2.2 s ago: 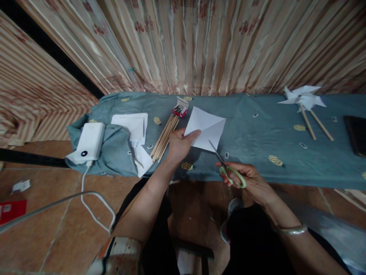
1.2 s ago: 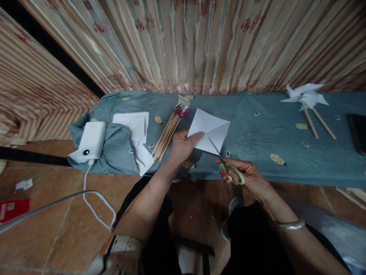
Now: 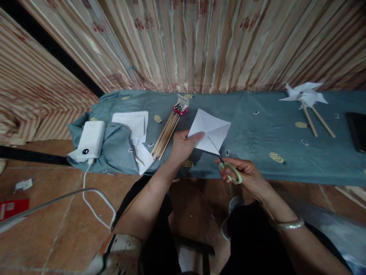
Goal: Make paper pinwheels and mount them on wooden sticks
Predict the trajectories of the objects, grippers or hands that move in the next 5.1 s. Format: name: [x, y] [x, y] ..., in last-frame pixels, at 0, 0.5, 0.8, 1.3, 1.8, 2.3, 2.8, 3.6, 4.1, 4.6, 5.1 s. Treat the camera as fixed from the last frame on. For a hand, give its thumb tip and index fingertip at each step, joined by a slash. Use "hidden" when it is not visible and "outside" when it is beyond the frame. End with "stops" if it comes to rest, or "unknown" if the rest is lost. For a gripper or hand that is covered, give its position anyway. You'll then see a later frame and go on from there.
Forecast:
creased white paper square: [209, 131] [201, 130] [220, 156] [229, 136] [219, 130] [199, 120] [205, 124] [206, 123] [206, 125] [207, 127] [210, 128]
green-handled scissors: [224, 164] [241, 164] [252, 147] [253, 139] [239, 145] [217, 165] [219, 163] [220, 162] stops
left hand: [205, 133]/[202, 136] [198, 132]/[195, 134] [217, 156]/[210, 158] [231, 147]/[230, 146] [224, 139]/[217, 137] [203, 127]/[199, 124] [208, 131]/[206, 130] [208, 131]/[206, 130] [208, 135]/[206, 133] [210, 137]/[206, 137] [212, 138]/[207, 138]
right hand: [222, 169]/[216, 162] [244, 170]/[229, 164] [240, 158]/[241, 144] [235, 146]/[241, 139] [225, 147]/[230, 139] [214, 173]/[207, 167] [215, 168]/[208, 165] [214, 168]/[209, 165] stops

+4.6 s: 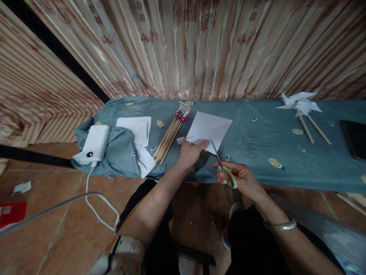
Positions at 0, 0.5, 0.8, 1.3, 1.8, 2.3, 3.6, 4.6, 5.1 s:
creased white paper square: [208, 132] [211, 134] [211, 135] [213, 135] [213, 135] [212, 135] [227, 158] [209, 129] [208, 126]
green-handled scissors: [222, 167] [223, 166] [223, 166] [224, 166] [224, 166] [224, 166] [255, 147] [238, 150] [221, 165]
left hand: [210, 142]/[207, 142] [213, 143]/[208, 143] [213, 144]/[209, 143] [214, 146]/[211, 144] [215, 145]/[211, 144] [215, 145]/[211, 144] [217, 164]/[215, 167] [208, 131]/[205, 133] [207, 128]/[205, 131]
right hand: [217, 172]/[211, 169] [217, 173]/[212, 169] [217, 173]/[214, 169] [219, 172]/[214, 170] [219, 172]/[215, 169] [217, 172]/[215, 168] [244, 152]/[243, 148] [230, 150]/[225, 149] [216, 170]/[209, 166]

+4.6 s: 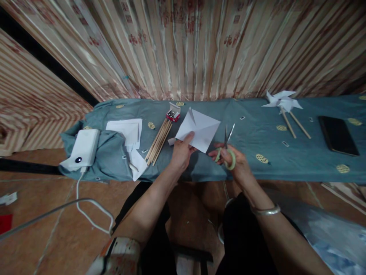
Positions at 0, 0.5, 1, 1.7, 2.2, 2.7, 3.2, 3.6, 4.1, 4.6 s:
green-handled scissors: [226, 148] [210, 163] stops
right hand: [218, 149]/[214, 148] [205, 169]/[200, 165] [205, 169]/[200, 166] [204, 170]/[202, 168] [202, 170]/[201, 168] [201, 169]/[201, 166] stops

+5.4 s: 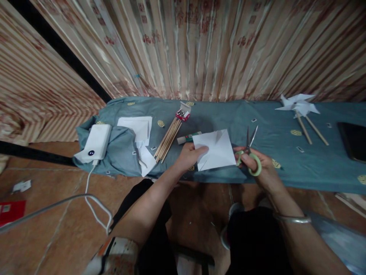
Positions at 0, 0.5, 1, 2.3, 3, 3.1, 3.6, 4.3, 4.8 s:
creased white paper square: [214, 150] [223, 142] [208, 134] [202, 126] [203, 126] [203, 126] [202, 126] [205, 130] [207, 130]
green-handled scissors: [249, 151] [243, 144] [231, 140] [217, 156] [217, 155] [216, 155] [216, 157] stops
left hand: [209, 149]/[208, 150] [209, 140]/[214, 143] [209, 141]/[207, 137] [204, 131]/[201, 137] [205, 131]/[203, 136] [205, 131]/[202, 137] [204, 132]/[201, 134] [205, 136]/[202, 140] [209, 138]/[207, 136]
right hand: [238, 155]/[234, 151] [227, 149]/[233, 144] [216, 142]/[220, 140] [211, 159]/[209, 162] [212, 159]/[209, 163] [212, 159]/[209, 162] [210, 164]/[208, 163] [209, 165]/[208, 165] [210, 165]/[210, 166]

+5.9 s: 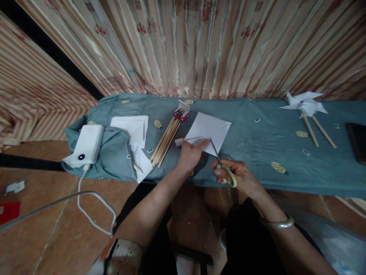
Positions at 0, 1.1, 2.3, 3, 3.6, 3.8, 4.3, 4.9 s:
creased white paper square: [208, 133] [209, 134] [225, 149] [224, 150] [224, 150] [224, 150] [220, 150] [219, 151]
green-handled scissors: [221, 165] [224, 170] [257, 146] [270, 145] [266, 144] stops
left hand: [211, 140]/[208, 139] [213, 140]/[211, 138] [221, 161]/[224, 158] [218, 159]/[221, 157] [217, 161]/[221, 159] [217, 162]/[222, 159] [217, 168]/[220, 166] [203, 162]/[208, 161]
right hand: [214, 171]/[212, 170] [213, 175]/[213, 173] [252, 150]/[265, 148] [262, 148]/[273, 144] [266, 149]/[271, 146] [246, 149]/[243, 142] [228, 157]/[219, 149] [226, 156]/[218, 149]

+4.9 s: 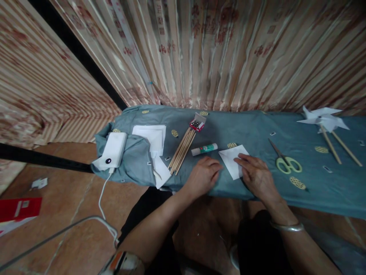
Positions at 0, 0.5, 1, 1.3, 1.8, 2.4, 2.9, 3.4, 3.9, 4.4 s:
green and white glue stick: [206, 149] [206, 149] [208, 148] [232, 157] [272, 165] [274, 155] [257, 152] [254, 150] [250, 149] [248, 151]
white glue stick cap: [196, 152] [196, 152] [198, 151] [218, 159] [208, 151] stops
left hand: [221, 172]/[225, 171] [188, 147]/[191, 146] [199, 155]/[200, 148] [225, 163]/[224, 156] [213, 155]/[211, 149] [236, 168]/[238, 162] [241, 182]/[243, 169] stops
right hand: [243, 168]/[234, 160] [243, 162]/[238, 156] [237, 160]/[232, 154] [234, 166]/[231, 164] [278, 160]/[272, 163] [266, 154]/[264, 158] [247, 157]/[251, 157] [244, 155]/[248, 154] [240, 154]/[245, 154] [240, 156]/[243, 156]

